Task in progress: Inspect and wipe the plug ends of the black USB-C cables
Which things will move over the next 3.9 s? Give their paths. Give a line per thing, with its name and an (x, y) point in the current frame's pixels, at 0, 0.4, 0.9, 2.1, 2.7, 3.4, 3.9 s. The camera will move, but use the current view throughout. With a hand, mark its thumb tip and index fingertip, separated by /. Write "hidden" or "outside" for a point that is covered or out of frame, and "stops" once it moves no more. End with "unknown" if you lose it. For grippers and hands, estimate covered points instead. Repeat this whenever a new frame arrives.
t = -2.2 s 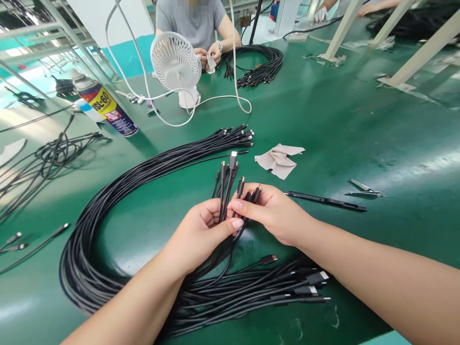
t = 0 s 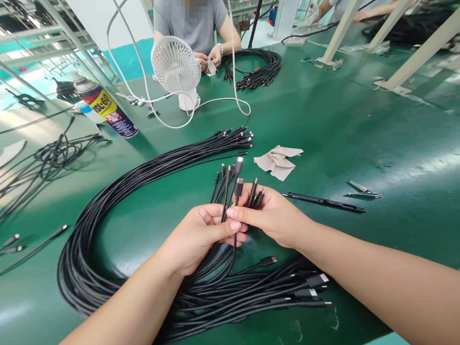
left hand: (248, 223)/(243, 223) (251, 228)/(242, 227) (255, 235)/(236, 225) (245, 214)/(242, 217) (249, 222)/(236, 221) (251, 223)/(228, 224) (236, 203)/(231, 215)
right hand: (225, 210)/(243, 205) (225, 224)/(242, 209) (227, 210)/(236, 221) (228, 203)/(236, 211) (227, 203)/(238, 209) (225, 206)/(237, 216) (228, 197)/(235, 204)

